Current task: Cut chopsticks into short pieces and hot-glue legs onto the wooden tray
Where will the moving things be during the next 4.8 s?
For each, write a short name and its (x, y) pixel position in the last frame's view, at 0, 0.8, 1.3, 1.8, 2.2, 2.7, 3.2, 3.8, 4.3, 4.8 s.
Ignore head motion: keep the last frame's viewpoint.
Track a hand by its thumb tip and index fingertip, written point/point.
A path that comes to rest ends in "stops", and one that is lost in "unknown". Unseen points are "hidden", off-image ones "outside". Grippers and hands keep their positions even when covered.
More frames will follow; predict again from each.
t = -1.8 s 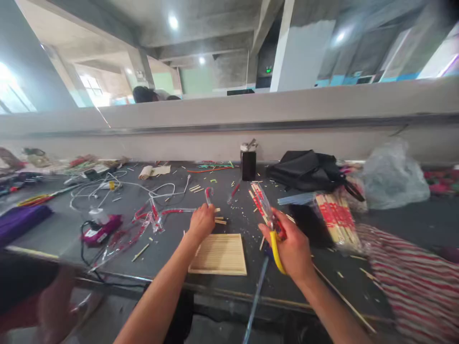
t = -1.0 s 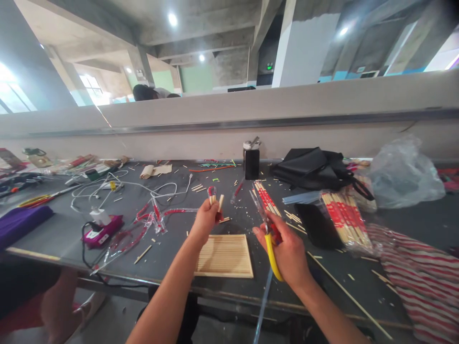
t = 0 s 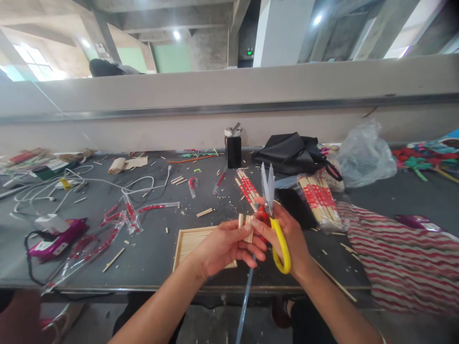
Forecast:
yellow-handled scissors: (272, 216) (258, 229) (260, 227) (261, 227) (264, 227) (262, 228) (257, 231) (256, 235) stops
bunch of short chopstick pieces: (246, 226) (233, 215) (233, 214) (231, 213) (226, 209) (224, 205) (224, 207) (221, 210) stops
left hand: (254, 227)/(262, 236) (238, 212)/(244, 215) (239, 213)/(245, 215) (238, 213)/(243, 216) (235, 209)/(237, 213) (231, 206)/(236, 208) (232, 211)/(230, 212) (233, 215)/(234, 212) (234, 217)/(234, 215) (233, 219)/(233, 217)
right hand: (253, 220)/(255, 201) (245, 226)/(253, 203) (246, 226)/(255, 205) (243, 228)/(256, 205) (250, 226)/(257, 206) (249, 228)/(255, 208) (245, 233)/(250, 210) (246, 239)/(246, 214) (249, 233)/(244, 210) (250, 232)/(243, 213)

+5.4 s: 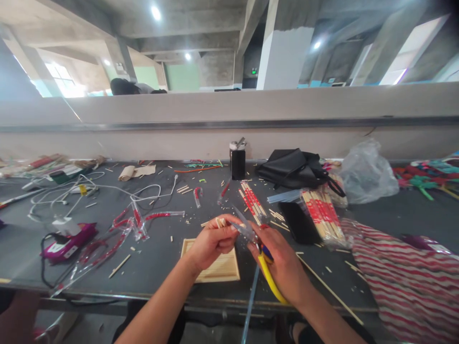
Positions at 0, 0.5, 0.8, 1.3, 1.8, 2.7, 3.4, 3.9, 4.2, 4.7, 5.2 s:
left hand: (239, 231)/(239, 229) (240, 232)/(240, 230) (240, 232)/(240, 230) (235, 222)/(240, 232) (233, 225)/(231, 232) (237, 231)/(229, 234) (238, 233)/(237, 231) (243, 231)/(243, 239) (237, 222)/(242, 236) (232, 220)/(234, 229) (233, 229)/(232, 231)
right hand: (252, 247)/(247, 224) (258, 247)/(248, 222) (256, 246)/(247, 225) (257, 238)/(256, 222) (250, 247)/(245, 226) (259, 253)/(246, 230) (260, 250)/(246, 225) (262, 243)/(250, 225) (259, 236)/(256, 221) (255, 240)/(253, 222) (255, 247)/(245, 223)

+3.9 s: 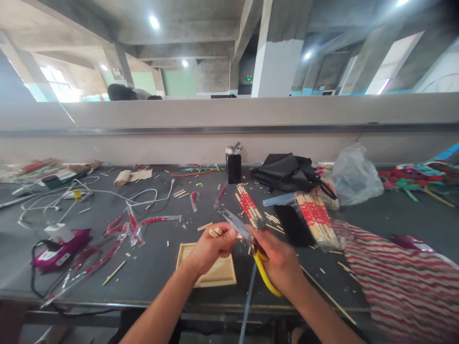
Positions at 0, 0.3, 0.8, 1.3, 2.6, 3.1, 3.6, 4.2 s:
left hand: (240, 233)/(239, 241) (234, 225)/(239, 238) (229, 223)/(231, 231) (230, 231)/(229, 233) (234, 240)/(229, 238) (235, 239)/(229, 237) stops

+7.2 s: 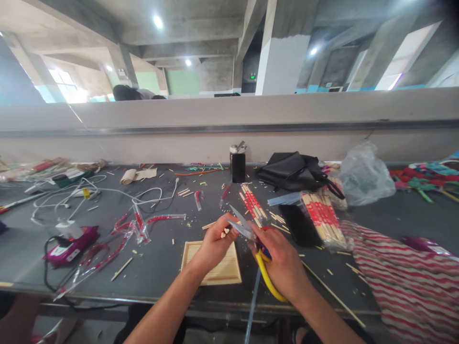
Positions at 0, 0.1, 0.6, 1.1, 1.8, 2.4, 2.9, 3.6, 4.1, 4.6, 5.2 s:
yellow-handled scissors: (256, 244) (256, 244) (256, 244) (257, 245) (267, 238) (256, 241) (257, 239) (256, 242) (258, 243) (264, 242) (265, 243)
bunch of short chopstick pieces: (226, 231) (226, 231) (227, 234) (227, 235) (224, 226) (235, 235) (238, 234) (239, 235) (237, 233) (232, 223) (235, 226)
left hand: (241, 229)/(244, 229) (241, 229)/(244, 230) (242, 229)/(246, 233) (239, 228)/(242, 235) (239, 225)/(238, 228) (240, 229)/(247, 229) (245, 230)/(250, 233) (247, 230)/(251, 233) (246, 229)/(250, 233) (240, 224)/(243, 235) (240, 230)/(242, 240)
right hand: (255, 244)/(247, 223) (257, 245)/(247, 224) (261, 247)/(247, 226) (263, 248)/(249, 228) (254, 238)/(260, 220) (245, 245)/(251, 225) (246, 242)/(251, 224) (248, 245)/(250, 227) (246, 245)/(251, 225) (249, 244)/(258, 223) (250, 246)/(258, 224)

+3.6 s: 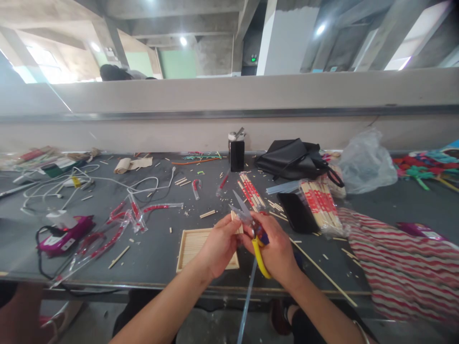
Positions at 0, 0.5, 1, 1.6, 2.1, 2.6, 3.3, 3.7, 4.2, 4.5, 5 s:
yellow-handled scissors: (254, 229) (256, 231) (262, 229) (263, 230) (262, 231) (257, 232) (256, 234) (254, 234) stops
bunch of short chopstick pieces: (237, 223) (235, 221) (229, 211) (233, 214) (226, 208) (226, 209) (226, 211) (223, 212) stops
left hand: (245, 217)/(249, 221) (245, 217)/(248, 221) (238, 212)/(241, 223) (238, 218)/(240, 227) (230, 206)/(237, 216) (230, 209)/(227, 220) (233, 213)/(226, 219) (234, 217)/(227, 221) (236, 218)/(227, 223) (237, 221)/(225, 224) (237, 222)/(225, 224)
right hand: (246, 232)/(248, 215) (243, 232)/(249, 213) (247, 231)/(257, 211) (248, 233)/(256, 212) (247, 233)/(256, 213) (245, 237)/(248, 216) (246, 238)/(248, 217) (244, 240)/(244, 216) (244, 240)/(244, 217) (247, 238)/(243, 219) (255, 240)/(243, 219)

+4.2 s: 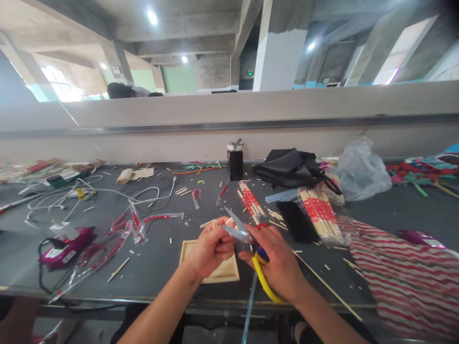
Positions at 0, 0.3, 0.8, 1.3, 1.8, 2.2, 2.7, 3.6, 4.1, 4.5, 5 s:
yellow-handled scissors: (252, 247) (252, 248) (252, 247) (252, 247) (260, 238) (262, 238) (255, 242) stops
left hand: (235, 228)/(227, 233) (236, 232)/(224, 234) (235, 232)/(224, 234) (234, 231)/(223, 233) (227, 216)/(231, 225) (232, 219)/(239, 219) (232, 226)/(233, 225) (238, 228)/(236, 228) (236, 224)/(234, 228) (235, 225)/(235, 225) (236, 227)/(237, 228)
right hand: (244, 250)/(243, 227) (247, 248)/(243, 229) (255, 250)/(242, 229) (258, 248)/(244, 229) (254, 236)/(252, 223) (257, 234)/(256, 221) (254, 243)/(246, 225) (257, 244)/(246, 226) (254, 243)/(246, 228) (255, 243)/(245, 225) (257, 245)/(246, 227)

